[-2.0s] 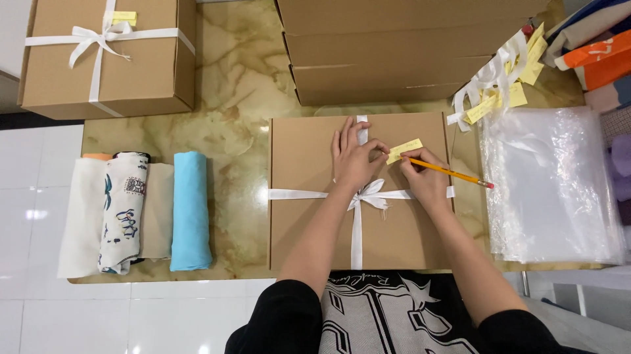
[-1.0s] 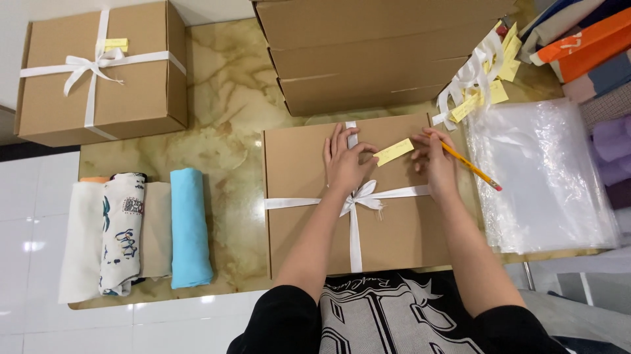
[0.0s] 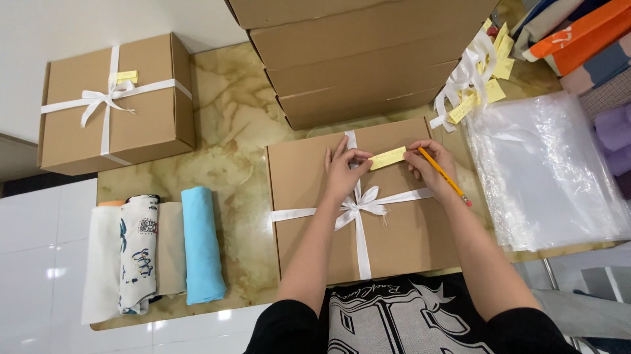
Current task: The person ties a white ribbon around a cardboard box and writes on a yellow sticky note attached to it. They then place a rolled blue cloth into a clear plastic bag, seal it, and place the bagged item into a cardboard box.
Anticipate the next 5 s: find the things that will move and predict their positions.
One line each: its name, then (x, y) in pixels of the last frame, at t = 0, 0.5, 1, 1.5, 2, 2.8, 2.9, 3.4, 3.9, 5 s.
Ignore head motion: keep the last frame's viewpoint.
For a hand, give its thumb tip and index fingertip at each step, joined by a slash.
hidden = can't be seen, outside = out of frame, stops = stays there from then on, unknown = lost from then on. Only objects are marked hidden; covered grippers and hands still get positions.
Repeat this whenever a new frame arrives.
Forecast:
yellow pencil: (444, 175) (439, 177) (438, 177) (434, 178) (460, 159) (463, 151) (460, 154) (461, 165) (470, 154) (452, 169)
right hand: (404, 155)/(411, 149) (403, 158)/(407, 152) (403, 158)/(407, 150) (404, 154)/(409, 147) (414, 143)/(407, 143) (411, 149)/(408, 149) (409, 152)/(406, 150) (411, 153)/(410, 148) (416, 149)/(415, 147) (407, 154)/(407, 148)

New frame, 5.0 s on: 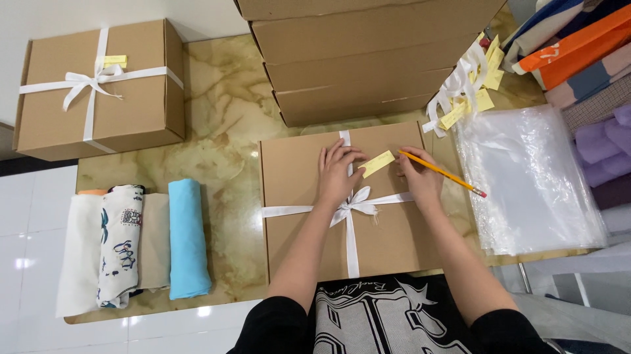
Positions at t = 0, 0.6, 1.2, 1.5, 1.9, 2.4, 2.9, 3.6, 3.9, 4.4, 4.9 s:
yellow pencil: (443, 172) (443, 174) (428, 175) (428, 171) (428, 174) (427, 170) (431, 170) (433, 169) (443, 168) (414, 169) (406, 179)
left hand: (364, 171)/(367, 160) (364, 171)/(368, 160) (364, 171)/(369, 165) (364, 171)/(371, 164) (363, 172)/(371, 165) (363, 172)/(371, 164) (365, 172)/(372, 164) (364, 172)/(371, 164) (364, 172)/(372, 165) (362, 172)/(360, 150) (364, 171)/(355, 152)
right hand: (400, 156)/(400, 150) (407, 155)/(407, 151) (385, 167)/(384, 162) (384, 169)/(384, 164) (385, 169)/(384, 163) (383, 170)/(382, 164) (388, 167)/(387, 163) (391, 167)/(389, 164) (399, 158)/(398, 157) (390, 152)/(393, 145) (388, 162)/(396, 154)

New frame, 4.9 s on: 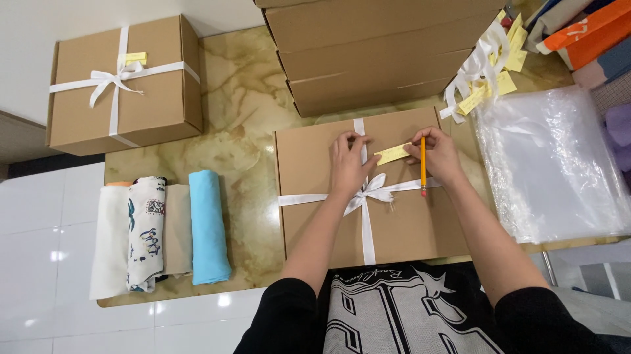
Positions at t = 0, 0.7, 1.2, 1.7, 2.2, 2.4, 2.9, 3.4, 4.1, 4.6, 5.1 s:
yellow pencil: (423, 165) (407, 168) (401, 175) (396, 179) (478, 153) (508, 126) (468, 147) (476, 149) stops
yellow sticky note: (392, 153) (385, 150) (381, 159) (381, 161) (382, 162) (382, 162) (382, 162) (382, 162) (383, 161) (381, 166) (355, 181)
cardboard box with white ribbon: (365, 190) (365, 190) (365, 190) (365, 190) (365, 190) (365, 190) (365, 190) (365, 190) (365, 187) (365, 191) (340, 209)
left hand: (379, 159)/(369, 140) (364, 162)/(357, 163) (365, 165)/(356, 159) (367, 176)/(366, 157) (367, 181)/(366, 160) (361, 176)/(360, 157) (345, 164)/(348, 154) (346, 163)/(349, 155) (297, 197)/(272, 182) (300, 226)/(288, 235) (254, 264)/(259, 271)
right hand: (403, 149)/(412, 141) (399, 147)/(408, 143) (389, 158)/(396, 151) (388, 160)/(396, 151) (449, 136)/(436, 128) (483, 135)/(468, 149) (461, 167)/(467, 167) (471, 168)/(481, 162) (448, 196)/(456, 199) (444, 198)/(450, 202) (424, 233)/(422, 216)

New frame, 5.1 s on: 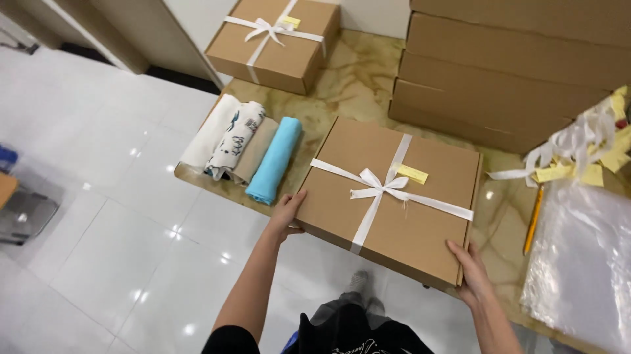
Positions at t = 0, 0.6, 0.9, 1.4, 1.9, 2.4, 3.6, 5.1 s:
yellow sticky note: (412, 174) (326, 96) (273, 45) outside outside outside stops
cardboard box with white ribbon: (387, 192) (307, 121) (261, 71) (261, 12) (272, 12) stops
left hand: (304, 190)/(301, 202) (203, 127)/(206, 140) (169, 76)/(170, 90) (177, 6)/(183, 24) outside/(194, 17) (207, 33)/(203, 47) (376, 198)/(380, 197) (428, 230)/(432, 225)
right hand: (450, 242)/(454, 234) (365, 185)/(378, 154) (291, 111)/(302, 93) (282, 33)/(296, 30) (289, 35)/(305, 34) (300, 61)/(313, 61) (406, 216)/(426, 203) (594, 331)/(620, 347)

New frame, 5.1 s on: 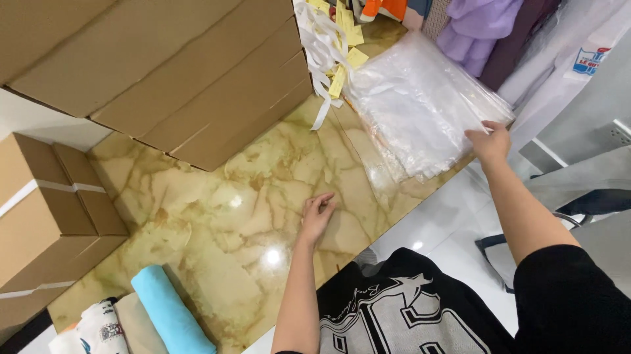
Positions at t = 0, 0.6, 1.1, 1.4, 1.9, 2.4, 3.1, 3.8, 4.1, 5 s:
clear plastic bag: (426, 103) (489, 67) (402, 89) (341, 146) (306, 211) (242, 281) outside outside outside outside
left hand: (334, 202)/(332, 194) (331, 199)/(331, 191) (342, 184)/(345, 178) (327, 185)/(326, 181) (306, 230)/(285, 225) (260, 279)/(250, 263) outside outside outside outside
right hand: (466, 132)/(483, 124) (571, 48)/(562, 46) (502, 79)/(498, 79) (429, 124)/(423, 126) (370, 179)/(370, 175) (303, 260)/(299, 239) outside (294, 346)/(289, 343) outside outside

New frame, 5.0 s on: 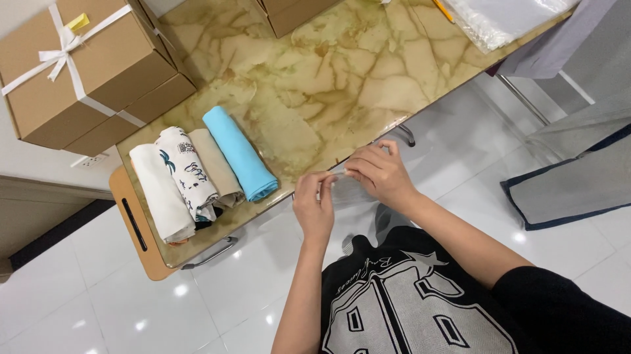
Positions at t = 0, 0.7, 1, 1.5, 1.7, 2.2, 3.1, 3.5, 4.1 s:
clear plastic bag: (355, 192) (353, 165) (355, 166) (360, 169) (363, 167) (352, 177) (432, 205) (452, 184) (576, 104)
left hand: (332, 174)/(335, 179) (279, 182)/(279, 183) (309, 205)/(297, 187) (329, 196)/(345, 183) (325, 189)/(343, 180) (323, 181)/(336, 164) (382, 185)/(412, 157) (398, 193)/(434, 174) (458, 205)/(490, 192)
right hand: (344, 169)/(345, 166) (427, 104)/(426, 106) (412, 102)/(408, 103) (397, 114)/(395, 113) (394, 119)/(403, 99) (362, 180)/(366, 177) (406, 215)/(407, 202) (435, 166)/(452, 147) (575, 69)/(589, 36)

